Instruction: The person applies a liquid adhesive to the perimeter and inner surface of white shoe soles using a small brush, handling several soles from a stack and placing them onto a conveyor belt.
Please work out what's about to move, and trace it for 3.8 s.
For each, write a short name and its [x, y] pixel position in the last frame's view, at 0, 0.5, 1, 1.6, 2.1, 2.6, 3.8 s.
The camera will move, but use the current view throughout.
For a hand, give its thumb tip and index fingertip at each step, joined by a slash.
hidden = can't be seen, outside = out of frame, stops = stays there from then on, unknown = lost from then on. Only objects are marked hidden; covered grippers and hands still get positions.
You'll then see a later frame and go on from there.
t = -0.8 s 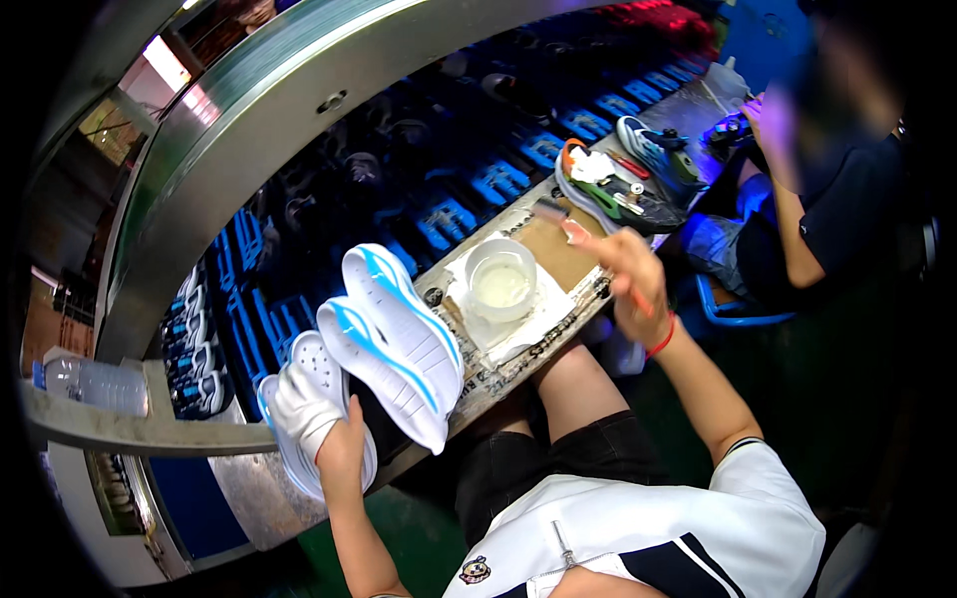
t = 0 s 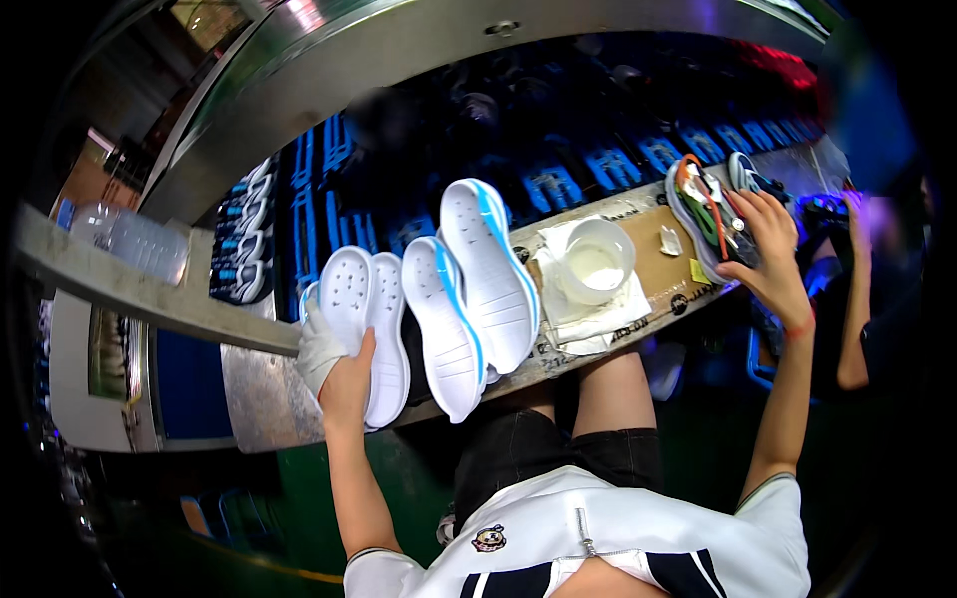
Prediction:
white shoe sole with blue trim: [347, 324] [345, 329] [348, 324] [346, 330] [347, 331] [348, 328] [382, 345]
white shoe sole with blue trim: [444, 329] [444, 329] [444, 329] [444, 329] [442, 329] [454, 310] [465, 291]
left hand: [367, 336]/[313, 302] [368, 330]/[314, 302] [369, 324]/[314, 297] [367, 329]/[312, 300] [364, 328]/[312, 296] [372, 330]/[314, 296] [379, 342]/[358, 329]

